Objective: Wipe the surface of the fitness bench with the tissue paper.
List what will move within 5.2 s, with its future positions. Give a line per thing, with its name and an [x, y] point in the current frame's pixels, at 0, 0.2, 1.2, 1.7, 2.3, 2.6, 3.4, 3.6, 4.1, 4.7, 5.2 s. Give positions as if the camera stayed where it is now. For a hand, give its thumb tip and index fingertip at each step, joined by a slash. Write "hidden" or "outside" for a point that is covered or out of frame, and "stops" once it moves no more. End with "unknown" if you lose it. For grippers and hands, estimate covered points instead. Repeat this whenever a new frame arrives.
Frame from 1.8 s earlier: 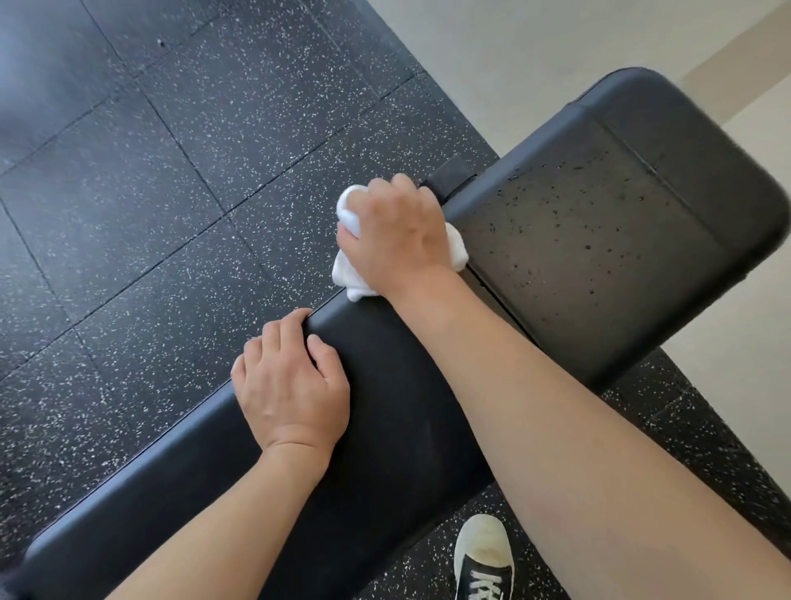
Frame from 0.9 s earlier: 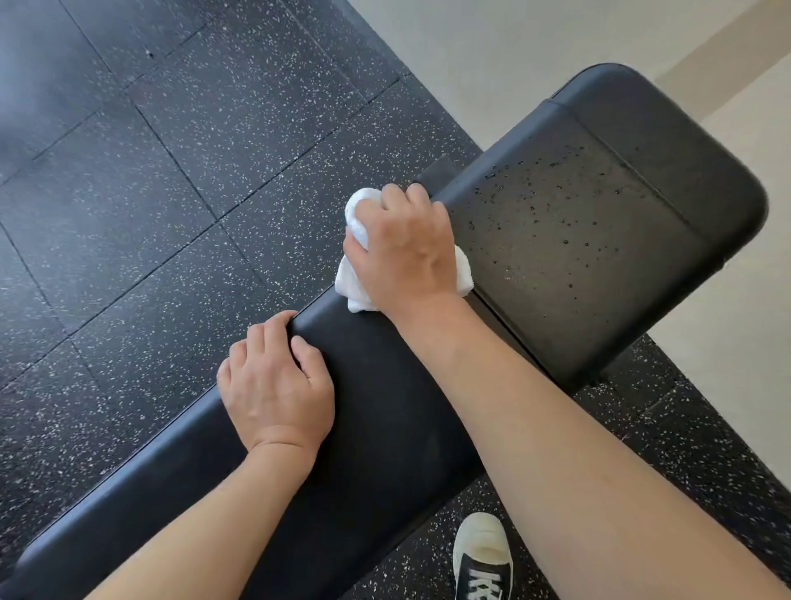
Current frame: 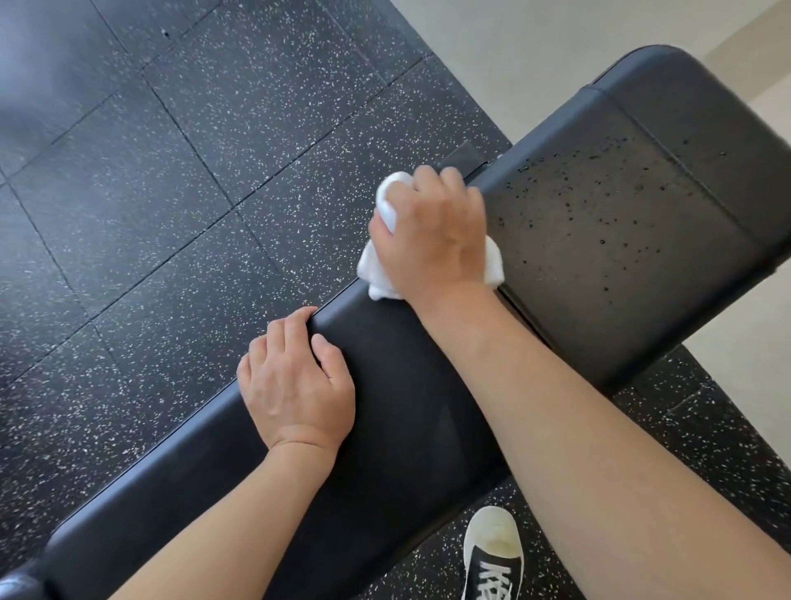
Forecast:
white tissue paper: [405, 241] [406, 262] [409, 276] [482, 374] [415, 253] [378, 280] [385, 269] [262, 368] [379, 272] [331, 317] [136, 478]
left hand: [314, 340]/[309, 318] [314, 338]/[310, 318] [319, 339]/[308, 317] [319, 339]/[310, 319] [316, 341]/[312, 319] [301, 357]/[292, 340] [157, 429]/[177, 453] [167, 423]/[175, 454] [142, 495]/[134, 456] [143, 497]/[138, 459] [59, 592]/[38, 543]
right hand: [387, 206]/[401, 220] [388, 228]/[404, 230] [400, 245]/[407, 250] [458, 336]/[482, 343] [388, 219]/[409, 233] [350, 248]/[375, 258] [356, 241]/[381, 240] [235, 347]/[249, 351] [356, 246]/[375, 252] [297, 295]/[323, 297] [94, 461]/[127, 459]

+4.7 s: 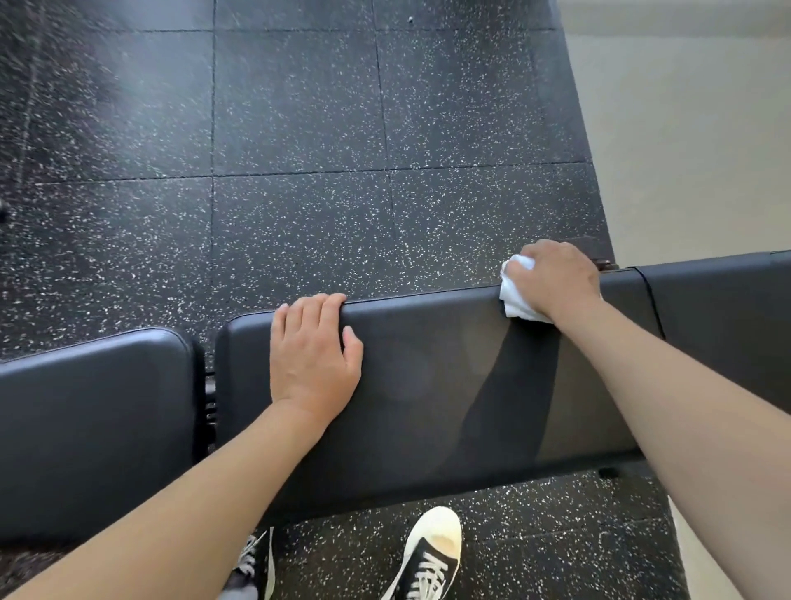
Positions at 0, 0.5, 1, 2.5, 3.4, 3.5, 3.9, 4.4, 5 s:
white tissue paper: [522, 291] [319, 316] [229, 330] [639, 434] [569, 462] [621, 449] [590, 468] [629, 456] [628, 445]
left hand: [345, 330]/[335, 302] [224, 363]/[223, 317] [167, 353]/[169, 324] [537, 384]/[564, 347] [540, 387]/[565, 353] [539, 387]/[564, 353] [530, 380]/[559, 344] [530, 379]/[557, 343] [541, 388]/[562, 352]
right hand: [514, 262]/[521, 275] [299, 284]/[313, 298] [200, 300]/[224, 311] [664, 437]/[657, 444] [598, 476]/[581, 474] [649, 464]/[631, 467] [622, 481]/[604, 473] [664, 470]/[637, 469] [665, 469]/[646, 465]

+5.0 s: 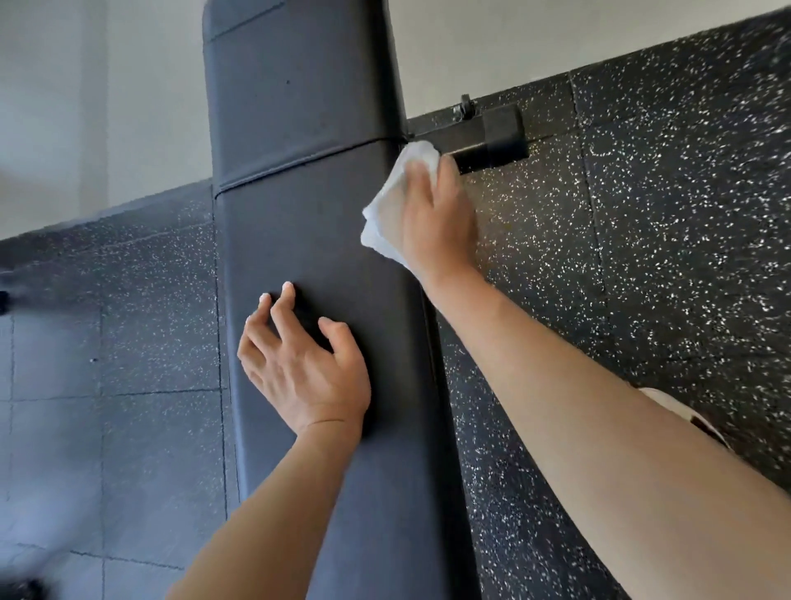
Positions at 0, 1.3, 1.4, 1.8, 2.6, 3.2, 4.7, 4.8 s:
white tissue paper: [397, 205] [387, 216] [381, 187] [407, 309] [406, 263] [399, 292] outside outside
left hand: [322, 323]/[289, 292] [322, 324]/[289, 293] [320, 324]/[287, 293] [319, 327]/[285, 293] [323, 328]/[285, 293] [320, 324]/[298, 313] [350, 575]/[332, 519] [352, 575]/[333, 517]
right hand: [418, 165]/[420, 183] [387, 179]/[403, 184] [374, 151]/[396, 152] [411, 276]/[433, 302] [408, 224]/[421, 246] [398, 261]/[418, 270] outside outside

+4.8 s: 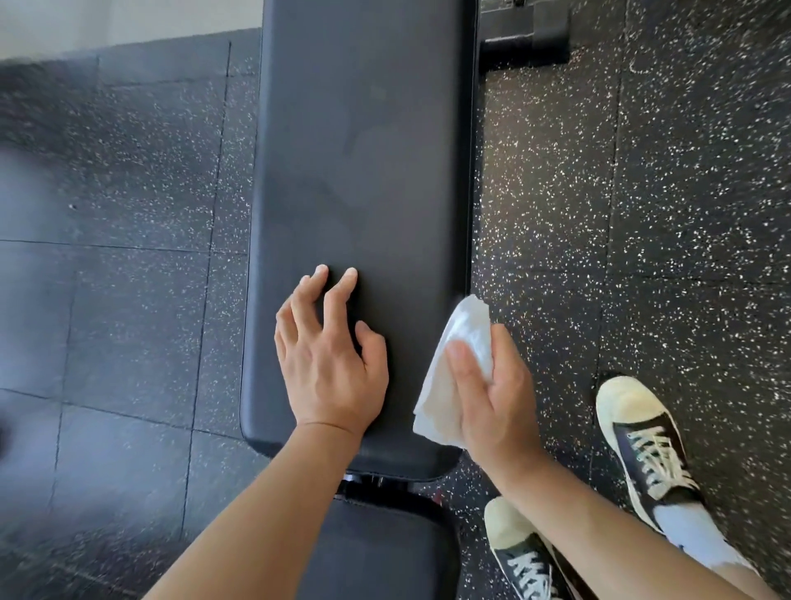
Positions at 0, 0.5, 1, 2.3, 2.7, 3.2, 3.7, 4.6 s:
white tissue paper: [452, 372] [403, 210] [402, 149] [259, 233] [270, 30] [267, 135] outside outside
left hand: [355, 329]/[345, 278] [356, 328]/[344, 275] [354, 326]/[336, 275] [339, 316]/[318, 286] [303, 275]/[287, 250] [289, 200]/[259, 195] outside/[271, 2] outside
right hand: [461, 338]/[477, 367] [378, 191]/[391, 161] [379, 127]/[385, 98] [226, 236]/[228, 213] [242, 17]/outside [238, 137]/[240, 120] outside outside

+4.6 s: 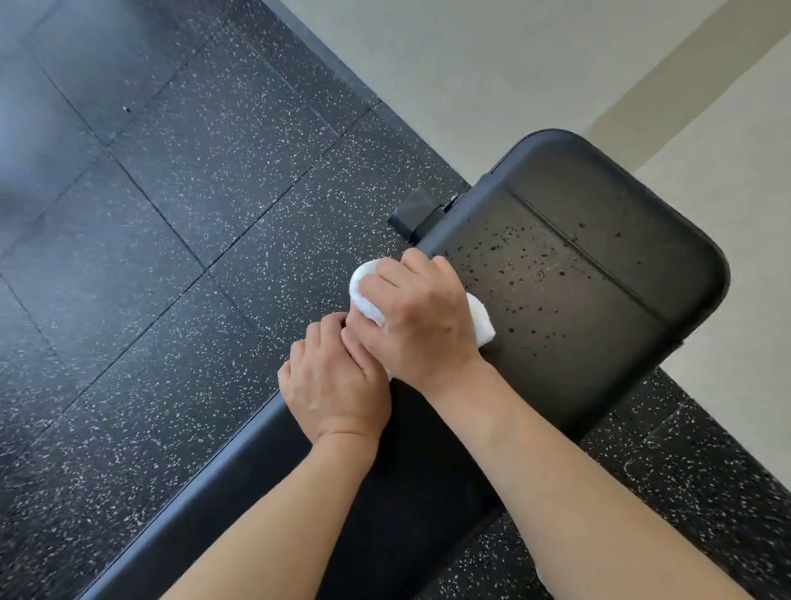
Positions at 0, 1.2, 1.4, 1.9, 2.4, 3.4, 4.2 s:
white tissue paper: [402, 307] [548, 338] [442, 274] [541, 374] [398, 276] [481, 263] [470, 321]
right hand: [364, 296]/[383, 307] [539, 291]/[553, 319] [412, 241]/[429, 255] [526, 332]/[544, 358] [357, 236]/[368, 245] [460, 224]/[478, 239] [452, 283]/[470, 304]

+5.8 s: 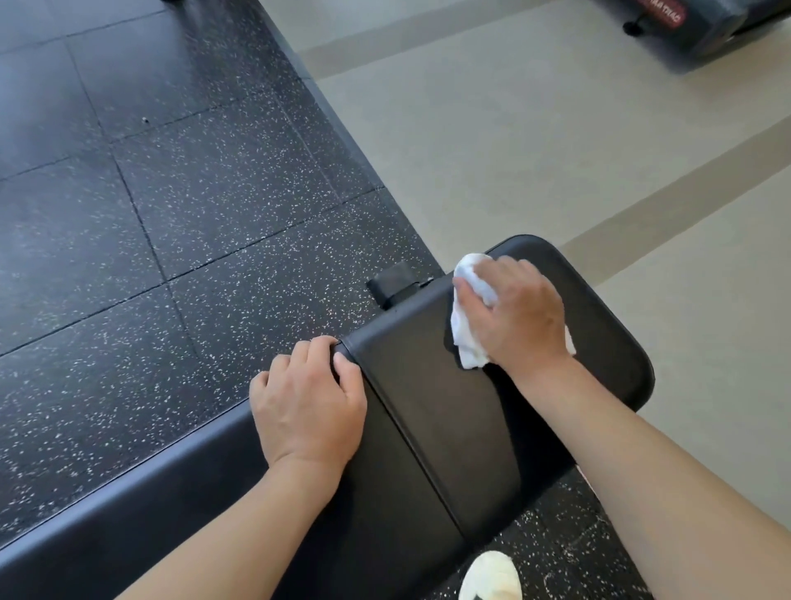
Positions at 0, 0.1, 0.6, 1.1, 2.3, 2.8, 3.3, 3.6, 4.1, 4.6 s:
white tissue paper: [486, 312] [476, 314] [470, 270] [383, 323] [463, 354] [462, 419] [593, 455] [508, 548] [577, 478] [607, 446]
left hand: [337, 358]/[335, 352] [337, 360]/[335, 354] [332, 363]/[331, 351] [334, 364]/[329, 356] [334, 359]/[331, 355] [350, 362]/[341, 335] [437, 406]/[461, 367] [436, 412]/[459, 367] [431, 413]/[452, 363] [434, 414]/[452, 364]
right hand: [465, 280]/[480, 285] [464, 283]/[481, 292] [452, 246]/[471, 251] [360, 303]/[375, 296] [439, 318]/[456, 330] [450, 379]/[461, 378] [616, 439]/[603, 465] [529, 534]/[506, 563] [600, 468]/[578, 491] [632, 436]/[614, 451]

